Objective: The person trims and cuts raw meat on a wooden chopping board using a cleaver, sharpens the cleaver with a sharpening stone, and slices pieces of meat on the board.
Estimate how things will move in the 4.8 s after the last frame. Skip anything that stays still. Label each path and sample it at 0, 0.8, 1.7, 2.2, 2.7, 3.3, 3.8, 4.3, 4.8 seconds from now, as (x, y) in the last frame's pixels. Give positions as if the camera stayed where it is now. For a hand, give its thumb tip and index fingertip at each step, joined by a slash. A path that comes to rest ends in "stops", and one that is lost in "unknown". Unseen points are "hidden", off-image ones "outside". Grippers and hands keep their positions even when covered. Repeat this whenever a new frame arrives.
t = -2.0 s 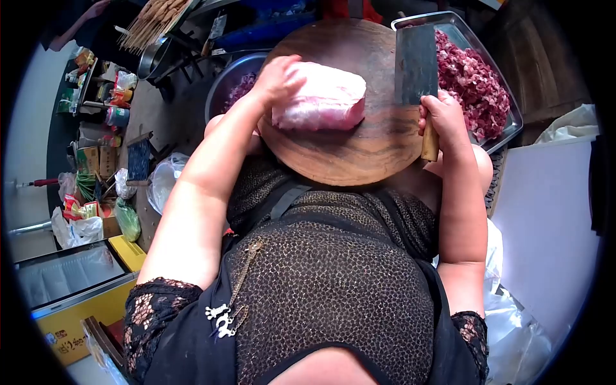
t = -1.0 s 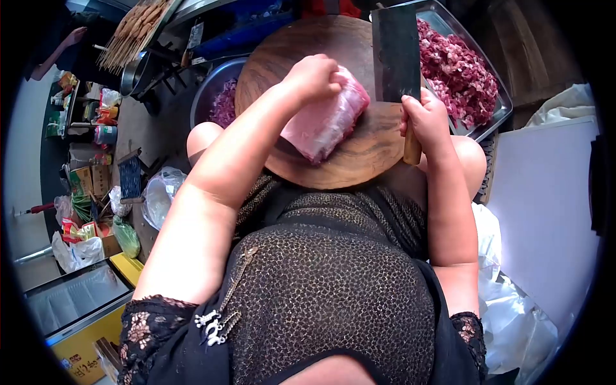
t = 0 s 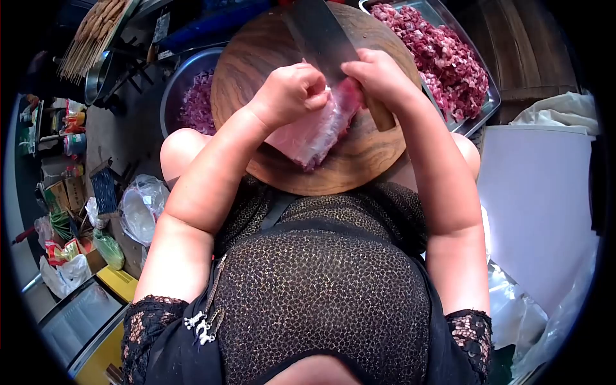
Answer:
cleaver with wooden handle: (329, 44) (363, 125) (360, 86) (341, 43) (374, 111) (340, 99) (353, 115) (343, 47) (362, 122)
large slab of raw pork: (314, 127) (301, 125) (301, 116) (303, 116) (306, 121) (296, 131) (292, 123) (291, 121) (304, 125)
left hand: (323, 94)/(315, 90) (311, 84)/(308, 80) (297, 76)/(297, 77) (285, 78)/(284, 76) (306, 105)/(311, 98) (309, 102)/(311, 96) (290, 94)/(291, 92) (270, 92)/(271, 90) (305, 116)/(310, 110)
right hand: (346, 61)/(348, 68) (375, 159)/(375, 165) (370, 123)/(372, 130) (351, 68)/(349, 76) (379, 146)/(380, 153) (353, 129)/(351, 133) (360, 150)/(361, 157) (344, 66)/(347, 74) (363, 156)/(365, 161)

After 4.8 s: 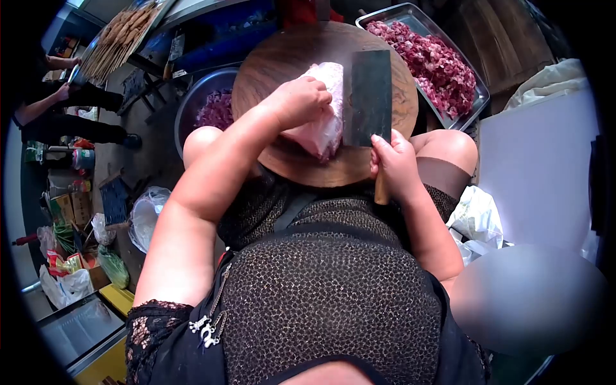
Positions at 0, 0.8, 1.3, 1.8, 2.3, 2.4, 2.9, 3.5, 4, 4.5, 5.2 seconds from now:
cleaver with wooden handle: (370, 108) (341, 50) (362, 142) (364, 51) (346, 69) (349, 74) (348, 29) (363, 107) (324, 51) (360, 98) (331, 33)
large slab of raw pork: (320, 117) (310, 115) (327, 110) (318, 82) (314, 84) (312, 84) (315, 76) (311, 67) (312, 80) (312, 76) (312, 86)
left hand: (320, 110)/(324, 105) (294, 95)/(294, 92) (319, 114)/(321, 103) (319, 83)/(317, 76) (316, 83)/(308, 79) (313, 80)/(308, 76) (292, 71)/(291, 69) (330, 105)/(317, 96) (316, 105)/(321, 94) (317, 106)/(312, 97) (287, 97)/(288, 91)
right hand: (374, 136)/(376, 142) (342, 71)/(341, 76) (362, 161)/(363, 163) (373, 74)/(376, 84) (370, 89)/(380, 100) (376, 92)/(385, 102) (355, 39)/(358, 52) (379, 132)/(379, 143) (336, 65)/(343, 76) (374, 122)/(376, 135) (335, 46)/(339, 59)

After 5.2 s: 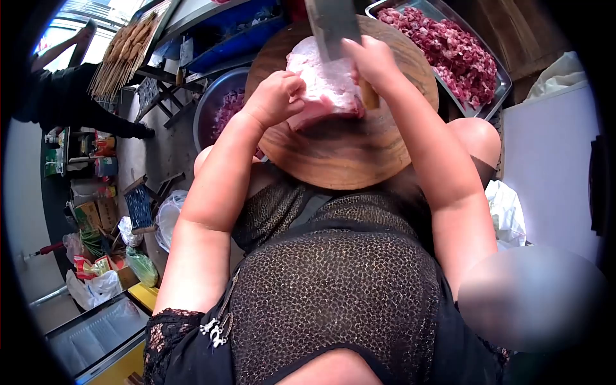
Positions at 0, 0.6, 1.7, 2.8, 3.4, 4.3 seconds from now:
cleaver with wooden handle: (337, 29) (369, 107) (341, 89) (332, 62) (280, 27) (348, 114)
large slab of raw pork: (323, 87) (320, 77) (302, 76) (309, 92) (315, 89) (300, 76)
left hand: (299, 101)/(298, 94) (325, 110)/(319, 105) (319, 113)/(307, 107) (294, 71)/(296, 72) (269, 79)/(264, 77) (300, 107)/(302, 97)
right hand: (343, 42)/(349, 56) (383, 134)/(383, 144) (350, 112)/(351, 116) (355, 77)/(362, 80) (300, 38)/(310, 38) (357, 142)/(358, 145)

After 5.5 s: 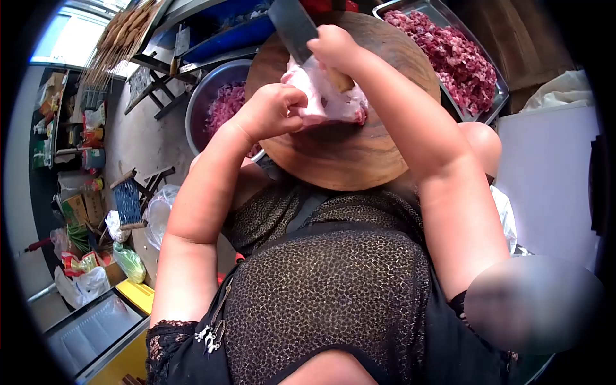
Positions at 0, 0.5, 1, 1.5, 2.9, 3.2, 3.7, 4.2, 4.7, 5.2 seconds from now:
cleaver with wooden handle: (297, 34) (350, 123) (342, 48) (407, 81) (344, 57) (364, 75) (325, 66) (318, 27) (307, 67) (263, 65)
large slab of raw pork: (323, 94) (316, 80) (315, 91) (351, 83) (349, 102) (331, 94) (319, 102) (344, 92) (339, 104) (337, 105)
left hand: (299, 119)/(301, 110) (298, 113)/(298, 106) (278, 103)/(274, 87) (364, 133)/(342, 107) (344, 135)/(349, 129) (342, 133)/(346, 127) (350, 137)/(348, 130) (319, 85)/(309, 86) (311, 99)/(320, 102) (328, 107)/(334, 108)
right hand: (312, 46)/(318, 50) (360, 153)/(358, 152) (352, 73)/(352, 79) (416, 107)/(419, 104) (366, 73)/(376, 80) (391, 97)/(398, 106) (350, 76)/(364, 79) (340, 47)/(350, 58) (336, 72)/(350, 71) (286, 73)/(301, 69)

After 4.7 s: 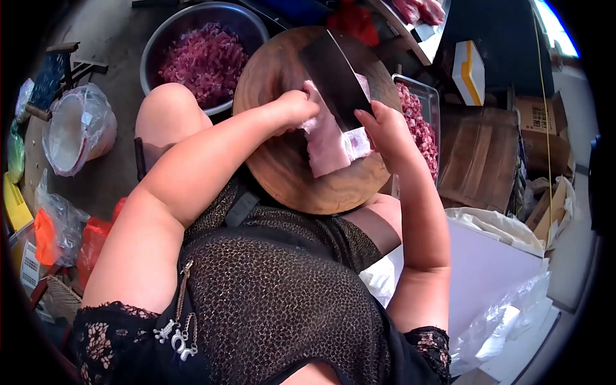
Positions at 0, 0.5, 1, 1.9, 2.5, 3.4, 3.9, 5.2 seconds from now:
cleaver with wooden handle: (339, 87) (302, 48) (355, 77) (311, 81) (306, 79) (377, 124) (370, 155) (361, 172)
large slab of raw pork: (332, 133) (330, 132) (331, 134) (331, 132) (326, 122) (334, 125) (331, 121) (334, 129)
left hand: (314, 111)/(316, 117) (321, 128)/(325, 132) (298, 141)/(303, 145) (306, 152)/(315, 156) (309, 154)/(315, 161) (330, 178)/(340, 150) (324, 158)/(332, 154) (311, 177)/(320, 171)
right hand: (359, 112)/(367, 120) (314, 74)/(327, 81) (365, 109)/(376, 120) (333, 107)/(345, 109) (327, 105)/(340, 110) (383, 156)/(385, 165) (382, 188)/(386, 188) (371, 203)/(377, 204)

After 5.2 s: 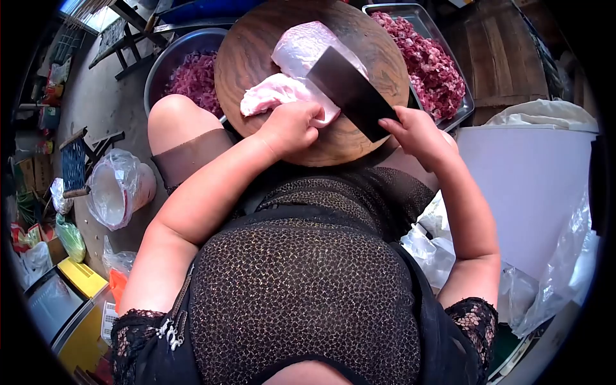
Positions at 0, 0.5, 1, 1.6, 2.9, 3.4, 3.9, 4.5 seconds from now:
cleaver with wooden handle: (355, 98) (306, 43) (343, 104) (285, 66) (320, 101) (278, 61) (324, 103) (299, 83)
large slab of raw pork: (307, 72) (302, 82) (303, 75) (301, 76) (301, 78) (296, 86) (297, 85) (316, 72)
left hand: (310, 126)/(316, 117) (285, 136)/(293, 127) (290, 137)/(296, 129) (293, 141)/(299, 132) (293, 146)/(298, 136) (291, 148)/(300, 137) (280, 153)/(284, 143) (272, 124)/(275, 118)
right hand: (381, 124)/(392, 125) (322, 65)/(335, 65) (368, 134)/(381, 136) (314, 88)/(323, 89) (351, 131)/(358, 131) (302, 78)/(311, 77) (356, 137)/(366, 133) (327, 108)/(333, 103)

